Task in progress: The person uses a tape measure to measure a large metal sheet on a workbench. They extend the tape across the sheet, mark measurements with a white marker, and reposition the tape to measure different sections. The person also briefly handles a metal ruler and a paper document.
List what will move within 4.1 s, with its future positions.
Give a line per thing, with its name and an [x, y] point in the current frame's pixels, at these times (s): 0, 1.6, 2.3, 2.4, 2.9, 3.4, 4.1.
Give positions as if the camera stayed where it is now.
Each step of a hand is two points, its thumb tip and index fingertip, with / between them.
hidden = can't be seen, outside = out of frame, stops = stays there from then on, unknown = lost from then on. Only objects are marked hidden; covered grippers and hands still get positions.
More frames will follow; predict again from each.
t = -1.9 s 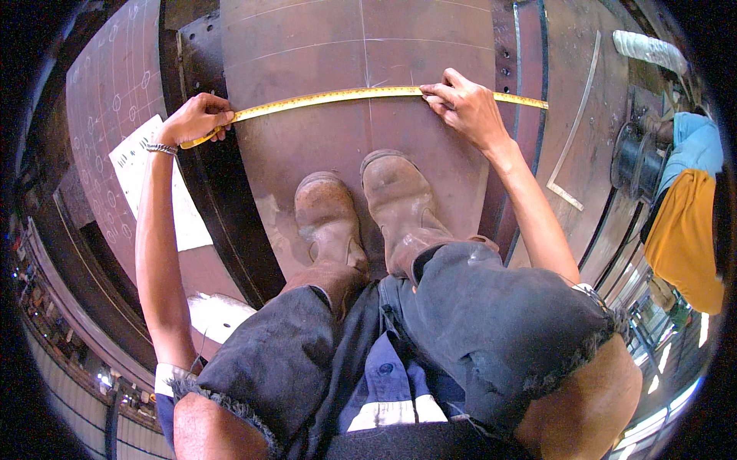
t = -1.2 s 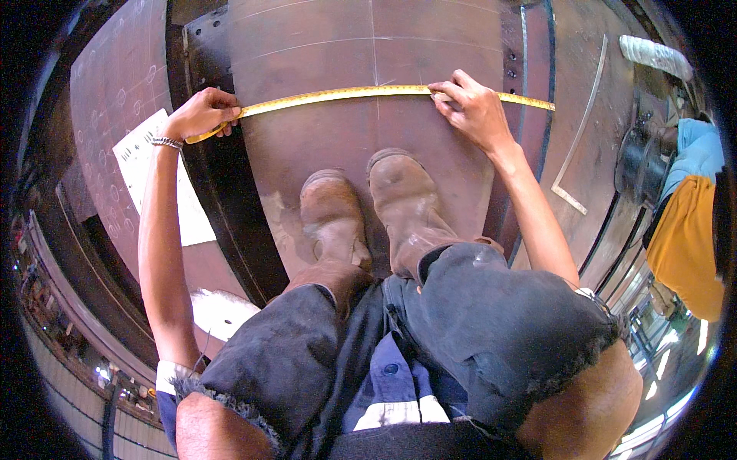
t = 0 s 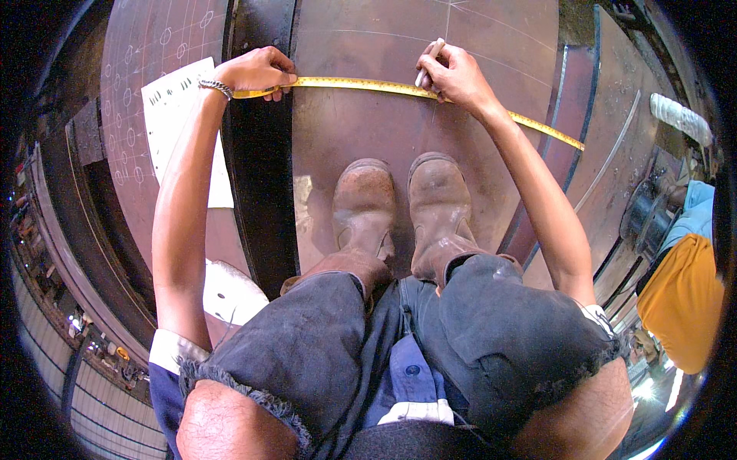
white chalk marker: [428, 63] [409, 61] [415, 60] [416, 76] [412, 97] stops
right hand: [421, 57]/[423, 69] [399, 50]/[405, 58] [409, 69]/[416, 63] [415, 84]/[418, 78] [411, 100]/[407, 87] [412, 101]/[407, 87] [406, 104]/[406, 89]

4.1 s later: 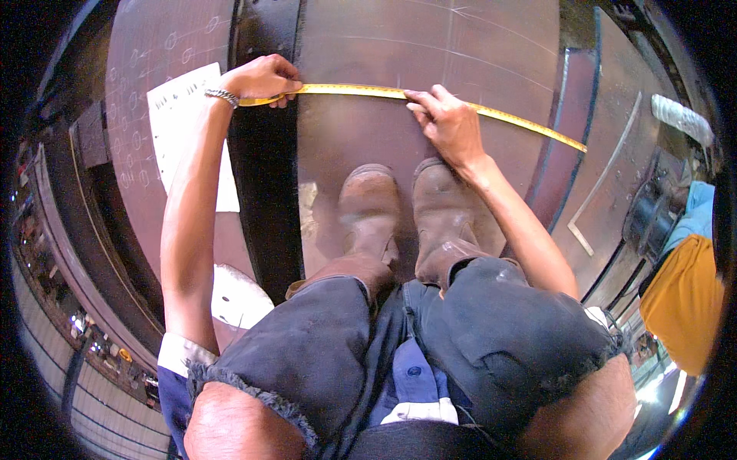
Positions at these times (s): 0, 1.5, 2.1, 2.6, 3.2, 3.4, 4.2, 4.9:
yellow tape measure: [394, 93] [421, 99] stops
white chalk marker: [415, 105] [480, 118] [498, 124] stops
right hand: [411, 110]/[411, 95] [477, 124]/[479, 107] [495, 126]/[500, 113] stops

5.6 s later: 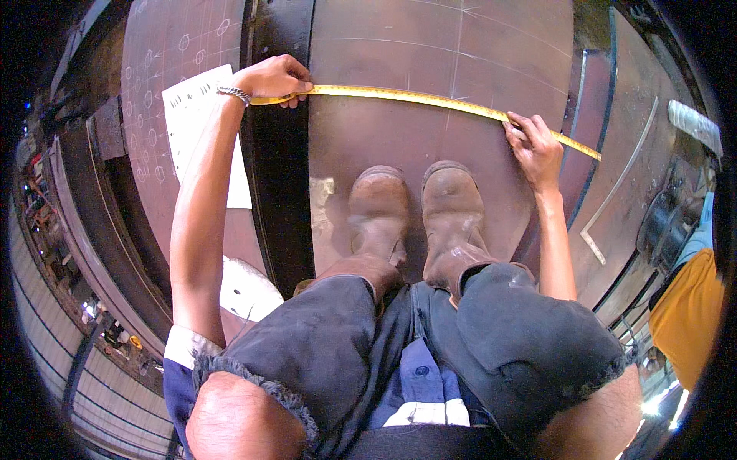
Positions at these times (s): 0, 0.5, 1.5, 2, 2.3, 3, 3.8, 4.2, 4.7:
yellow tape measure: [420, 98] [426, 100] stops
white chalk marker: [512, 127] [510, 128] [554, 118] [543, 109] [542, 110] [539, 108] [538, 109] [538, 110] [566, 109]
right hand: [509, 128]/[514, 115] [504, 128]/[511, 115] [553, 109]/[544, 119] [540, 98]/[534, 111] [539, 99]/[533, 111] [537, 97]/[535, 100] [535, 97]/[530, 110] [535, 101]/[533, 110] [567, 100]/[563, 107]

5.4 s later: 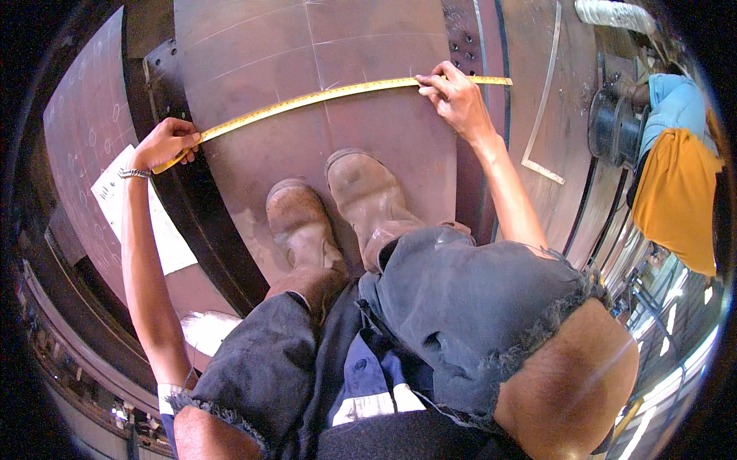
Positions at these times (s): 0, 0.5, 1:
yellow tape measure: [318, 97] [310, 98] [299, 100]

